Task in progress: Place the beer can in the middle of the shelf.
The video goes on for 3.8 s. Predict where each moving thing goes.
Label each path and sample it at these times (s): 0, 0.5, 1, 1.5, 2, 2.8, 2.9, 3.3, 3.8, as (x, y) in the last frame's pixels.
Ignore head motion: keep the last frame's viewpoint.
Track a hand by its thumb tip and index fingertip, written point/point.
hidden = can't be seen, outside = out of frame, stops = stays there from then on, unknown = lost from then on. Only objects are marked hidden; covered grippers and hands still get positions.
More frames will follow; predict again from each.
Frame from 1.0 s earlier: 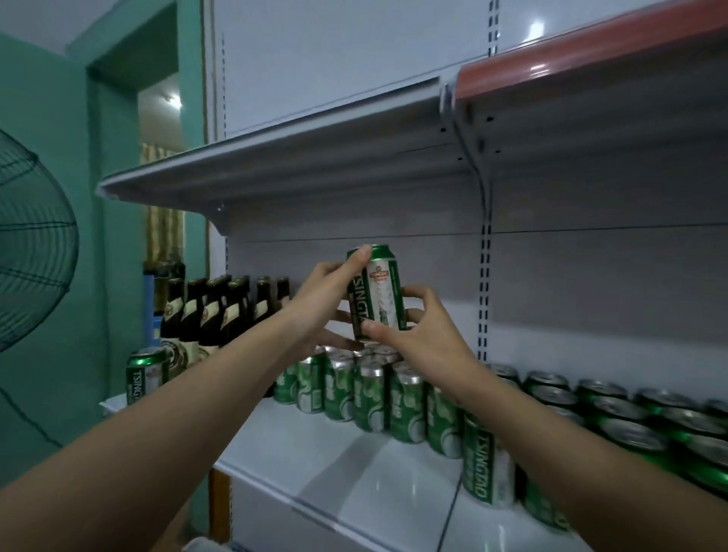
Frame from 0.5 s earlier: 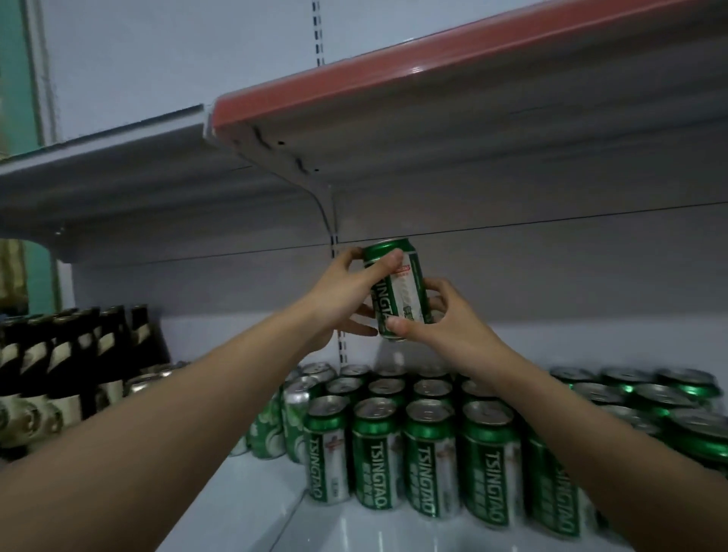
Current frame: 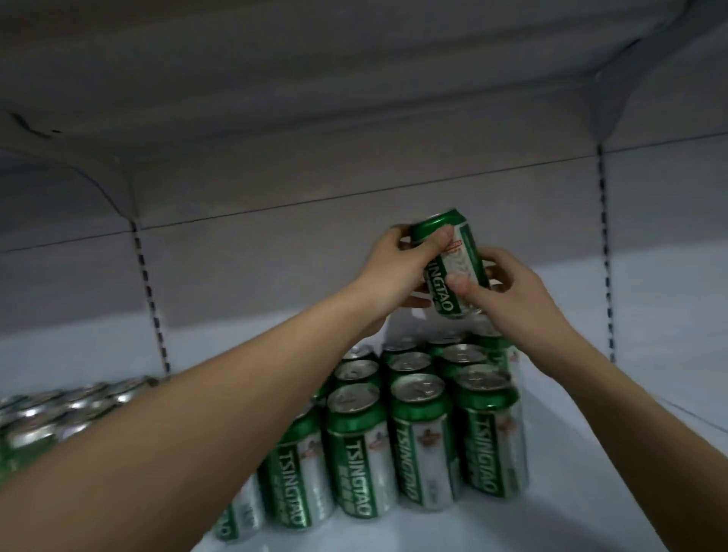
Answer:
green Tsingtao beer can: (450, 263) (528, 379) (532, 390) hidden hidden hidden hidden hidden hidden
left hand: (446, 229)/(431, 229) (534, 359)/(510, 335) (509, 333)/(482, 324) (339, 314)/(331, 319) outside outside outside outside outside
right hand: (447, 275)/(458, 254) (515, 404)/(528, 368) (526, 341)/(539, 328) (351, 301)/(360, 325) outside outside outside outside outside

